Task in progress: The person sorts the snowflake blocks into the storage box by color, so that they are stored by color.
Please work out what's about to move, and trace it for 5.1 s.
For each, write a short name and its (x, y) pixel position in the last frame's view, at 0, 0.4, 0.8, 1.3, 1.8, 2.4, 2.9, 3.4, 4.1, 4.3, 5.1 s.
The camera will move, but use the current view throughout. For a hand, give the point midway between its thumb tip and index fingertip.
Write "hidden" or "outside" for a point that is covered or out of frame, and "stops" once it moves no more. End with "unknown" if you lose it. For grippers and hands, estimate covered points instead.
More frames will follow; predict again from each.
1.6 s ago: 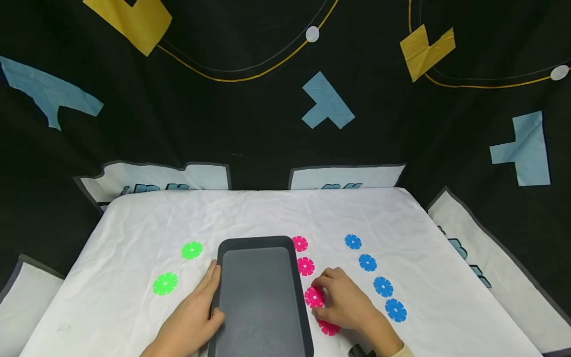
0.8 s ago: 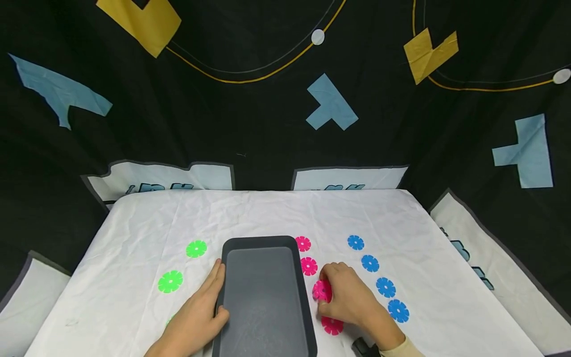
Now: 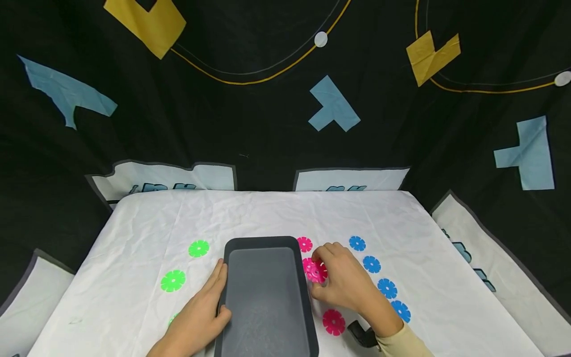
pink snowflake block: (317, 272) (305, 267) (289, 262) (271, 261) (257, 261) (242, 259) (238, 261) stops
right hand: (305, 274) (296, 268) (280, 263) (263, 262) (249, 260) (235, 261) (233, 262) (250, 247) (298, 248) (302, 261) (302, 269)

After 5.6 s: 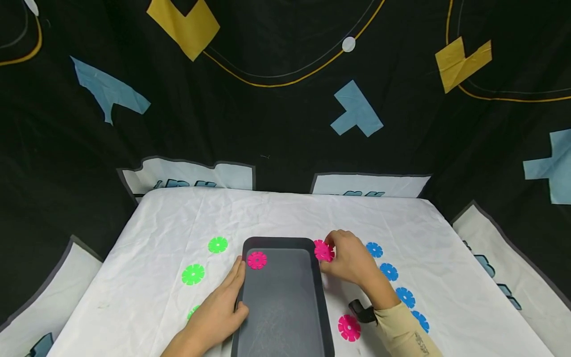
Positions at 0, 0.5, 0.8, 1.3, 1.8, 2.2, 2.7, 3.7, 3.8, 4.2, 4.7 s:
pink snowflake block: (325, 253) (305, 253) (291, 258) (265, 274) (253, 284) stops
right hand: (316, 255) (298, 255) (284, 258) (262, 274) (251, 283) (253, 280) (274, 250) (311, 245) (311, 245) (311, 247) (315, 254)

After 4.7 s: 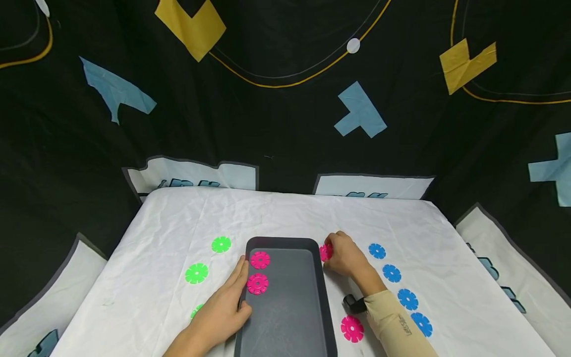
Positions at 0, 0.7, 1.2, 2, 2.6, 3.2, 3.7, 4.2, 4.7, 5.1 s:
pink snowflake block: (327, 253) (333, 248) (310, 254) (265, 304) (258, 314) stops
right hand: (318, 254) (323, 249) (301, 256) (261, 302) (252, 312) (277, 291) (315, 293) (338, 320) (342, 336) (341, 321)

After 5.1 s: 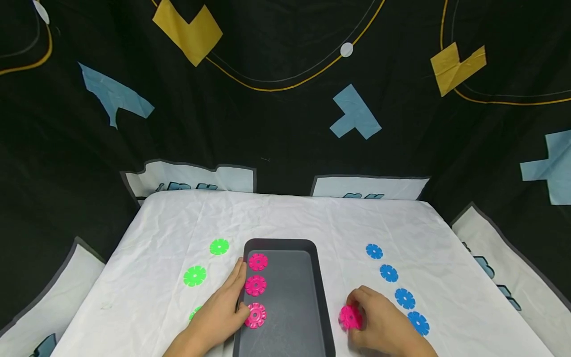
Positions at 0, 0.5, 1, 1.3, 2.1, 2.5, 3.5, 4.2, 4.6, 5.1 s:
pink snowflake block: (351, 317) (331, 301) (292, 315) (274, 329) (262, 347) stops
blue snowflake block: (374, 251) (374, 251) (374, 251) (374, 251) (374, 251) (374, 251) (374, 251) (372, 251) (366, 253) (344, 244)
right hand: (339, 321) (320, 303) (284, 315) (265, 328) (266, 326) (294, 289) (358, 246) (366, 252) (359, 255) (336, 245)

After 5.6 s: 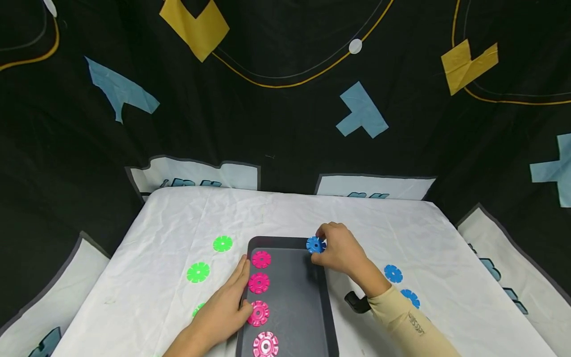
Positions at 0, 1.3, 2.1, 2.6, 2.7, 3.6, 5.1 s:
blue snowflake block: (316, 245) (283, 260) stops
blue snowflake block: (393, 274) (393, 274) (393, 273) (393, 272) (392, 272) (357, 258) (280, 281)
right hand: (309, 246) (290, 251) (366, 260) (386, 272) (385, 273) (348, 257) (276, 279)

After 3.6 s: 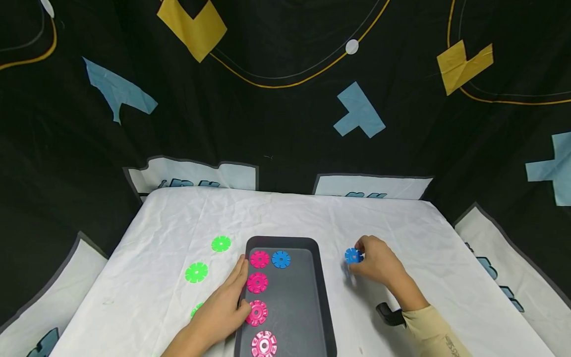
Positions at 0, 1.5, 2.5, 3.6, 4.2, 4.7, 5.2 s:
blue snowflake block: (354, 257) (278, 281) stops
blue snowflake block: (407, 298) (407, 298) (407, 298) (407, 298) (402, 298) (396, 296) (367, 282)
right hand: (346, 257) (274, 279) (333, 264) (396, 298) (394, 299) (389, 300) (359, 282)

